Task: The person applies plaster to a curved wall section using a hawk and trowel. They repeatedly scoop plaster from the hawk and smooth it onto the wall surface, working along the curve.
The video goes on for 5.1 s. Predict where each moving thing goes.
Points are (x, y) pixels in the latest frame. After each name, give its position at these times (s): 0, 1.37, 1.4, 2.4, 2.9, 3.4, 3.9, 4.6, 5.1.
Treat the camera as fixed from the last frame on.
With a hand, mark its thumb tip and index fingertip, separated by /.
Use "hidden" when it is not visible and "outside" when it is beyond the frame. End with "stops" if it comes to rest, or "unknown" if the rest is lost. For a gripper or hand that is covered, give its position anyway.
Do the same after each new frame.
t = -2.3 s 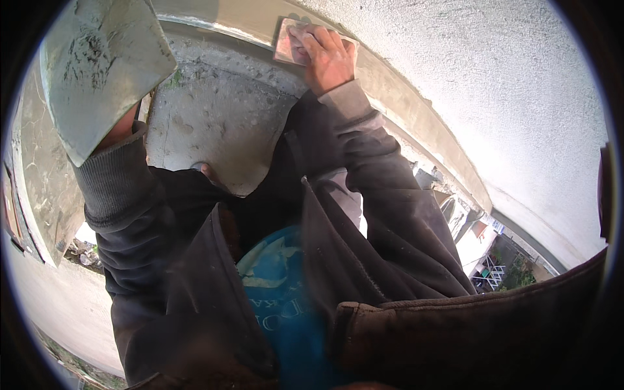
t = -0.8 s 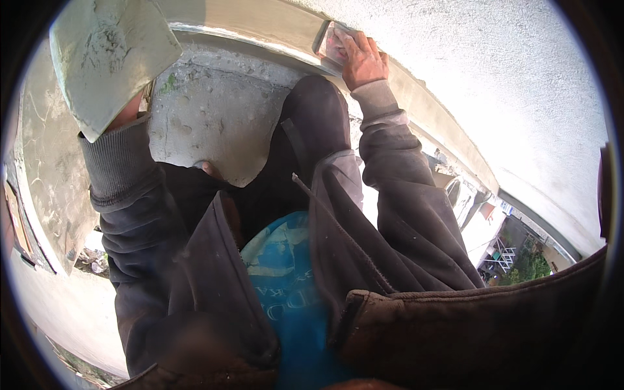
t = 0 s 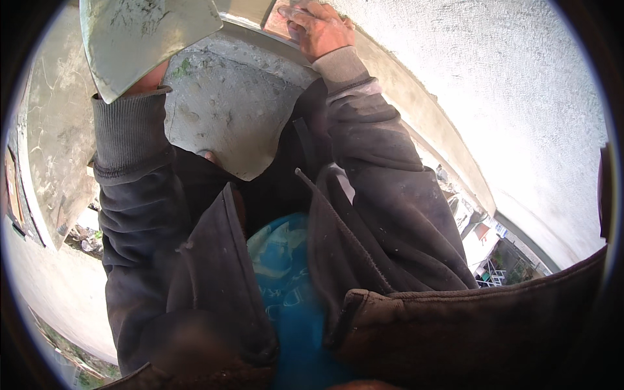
metal plastering hawk: (141, 31) (142, 7) (151, 7) (255, 4) (141, 31) (138, 34) (145, 28) (140, 30) (140, 36)
red plastering float: (300, 21) (411, 106) (412, 106) (367, 90) (344, 46) (348, 49) (345, 44) (330, 34) (341, 48)
left hand: (108, 3)/outside outside outside outside (154, 50)/(130, 32) (139, 54)/(115, 40) (141, 54)/(119, 41) (149, 50)/(129, 38) (148, 50)/(129, 41)
right hand: (304, 30)/(290, 19) (404, 104)/(408, 92) (406, 105)/(411, 91) (396, 93)/(385, 59) (343, 52)/(337, 31) (349, 54)/(347, 34) (339, 48)/(335, 24) (322, 38)/(325, 20) (340, 54)/(339, 31)

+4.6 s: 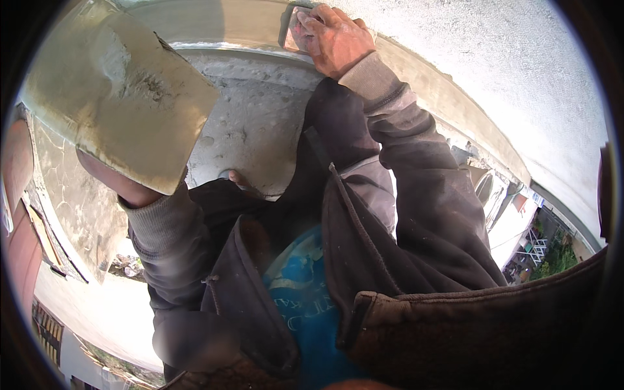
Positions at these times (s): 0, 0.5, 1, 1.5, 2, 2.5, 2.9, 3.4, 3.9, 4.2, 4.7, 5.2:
metal plastering hawk: (119, 93) (121, 98) (118, 103) (108, 82) (119, 75) (117, 84) (109, 90) (104, 72) (110, 63) (120, 67) (122, 70) (125, 73)
red plastering float: (317, 32) (333, 45) (357, 49) (365, 50) (283, 30) (277, 29) (359, 49) (344, 41) (356, 59) (369, 93) (369, 70) (369, 96)
left hand: (134, 108)/(112, 103) (133, 110)/(113, 105) (131, 110)/(114, 105) (130, 92)/(106, 83) (133, 81)/(109, 70) (132, 86)/(107, 76) (147, 78)/(110, 65) (132, 75)/(106, 67) (130, 77)/(101, 66) (133, 79)/(106, 70) unknown
right hand: (309, 39)/(307, 19) (334, 51)/(326, 27) (345, 51)/(338, 24) (361, 57)/(354, 33) (285, 43)/(260, 23) (271, 41)/(250, 23) (348, 54)/(334, 34) (342, 49)/(321, 28) (363, 74)/(347, 59) (378, 79)/(371, 64) (374, 50)/(376, 41) (369, 76)/(362, 60)

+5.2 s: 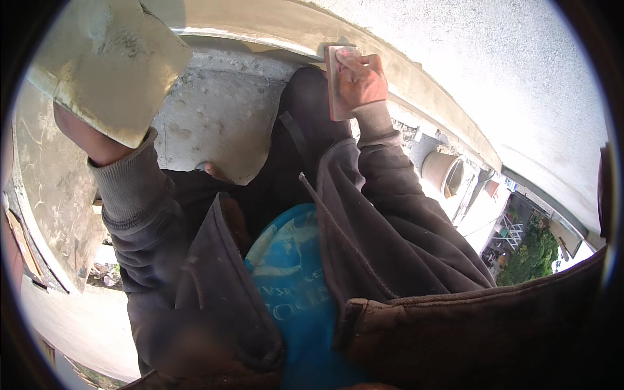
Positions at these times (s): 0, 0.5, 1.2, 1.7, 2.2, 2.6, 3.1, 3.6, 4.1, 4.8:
metal plastering hawk: (115, 53) (119, 55) (107, 56) (115, 47) (164, 16) (172, 27) (124, 74) (128, 74) (122, 70) (129, 75)
red plastering float: (344, 82) (345, 54) (397, 82) (325, 89) (275, 102) (352, 96) (275, 56) (301, 31) (349, 62) (268, 51)
right hand: (344, 63)/(338, 49) (346, 43)/(347, 34) (393, 62)/(396, 56) (315, 64)/(313, 51) (278, 49)/(242, 24) (342, 60)/(310, 51) (272, 38)/(280, 21) (296, 33)/(286, 23) (337, 54)/(331, 43) (259, 35)/(275, 24)

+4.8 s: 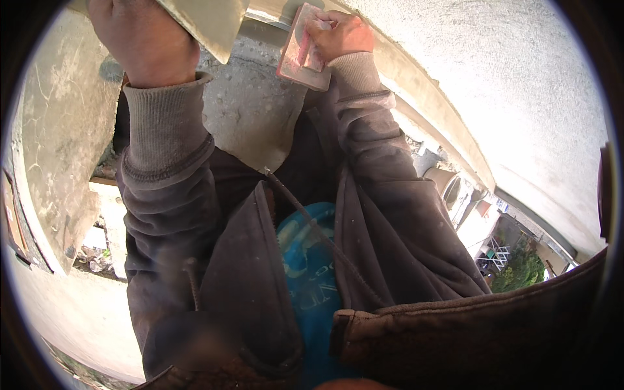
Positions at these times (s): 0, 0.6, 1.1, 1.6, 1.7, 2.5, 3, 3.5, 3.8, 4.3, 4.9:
metal plastering hawk: (208, 19) (200, 25) outside (161, 15) (161, 20) outside outside outside (127, 3) outside (292, 11)
red plastering float: (307, 48) (316, 23) (398, 84) (333, 39) (357, 50) (271, 30) (363, 68) (292, 38) (401, 96) (342, 54) (410, 120)
right hand: (302, 31)/(317, 24) (320, 26)/(314, 21) (393, 77)/(387, 68) (344, 44)/(336, 32) (357, 53)/(348, 41) (277, 17)/(279, 14) (362, 63)/(360, 52) (296, 21)/(301, 15) (393, 74)/(393, 69) (339, 45)/(339, 33) (433, 107)/(417, 81)

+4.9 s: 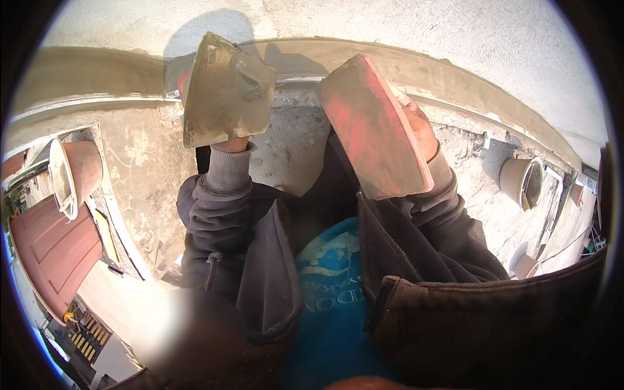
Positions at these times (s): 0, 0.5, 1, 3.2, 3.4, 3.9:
metal plastering hawk: (228, 93) (281, 124) (180, 87) (158, 165) (150, 164) (143, 148)
red plastering float: (374, 127) (369, 141) (389, 105) (385, 67) (437, 80) (375, 66)
left hand: (217, 91)/(210, 69) (281, 153)/(257, 97) (155, 110)/(172, 88) (124, 193)/(142, 169) (124, 183)/(142, 159) (115, 163)/(134, 139)
right hand: (400, 100)/(366, 84) (283, 78)/(256, 71) (392, 82)/(386, 67) (391, 73)/(383, 68) (431, 80)/(427, 73) (373, 70)/(362, 59)

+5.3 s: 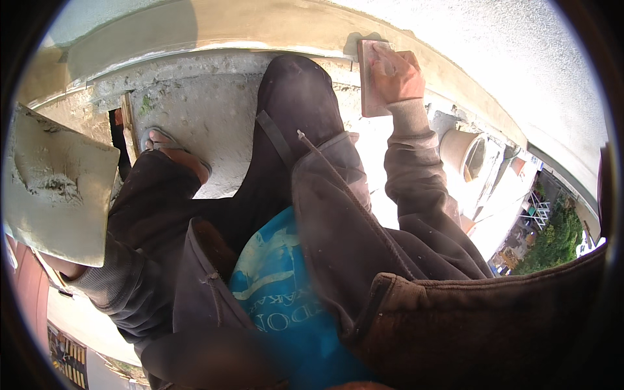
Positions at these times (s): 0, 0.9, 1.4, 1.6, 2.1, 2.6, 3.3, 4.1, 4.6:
metal plastering hawk: (59, 187) (69, 188) (77, 188) (77, 215) (132, 113) (240, 109) (227, 108) (77, 150) (87, 160)
red plastering float: (377, 78) (323, 53) (286, 58) (357, 71) (400, 85) (309, 68) (319, 85) (373, 78) (321, 71)
left hand: (45, 222)/(56, 182) (49, 223)/(62, 183) (49, 214)/(63, 174) (50, 218)/(64, 177) (85, 133)/(126, 93) (216, 87)/(259, 71) (202, 93)/(240, 76) (63, 119)/(86, 81) (76, 131)/(99, 93)
right hand: (374, 61)/(373, 45) (324, 38)/(326, 24) (290, 35)/(290, 24) (352, 51)/(352, 37) (410, 66)/(404, 50) (319, 62)/(323, 34) (326, 72)/(310, 52) (372, 56)/(374, 40) (321, 49)/(317, 36)

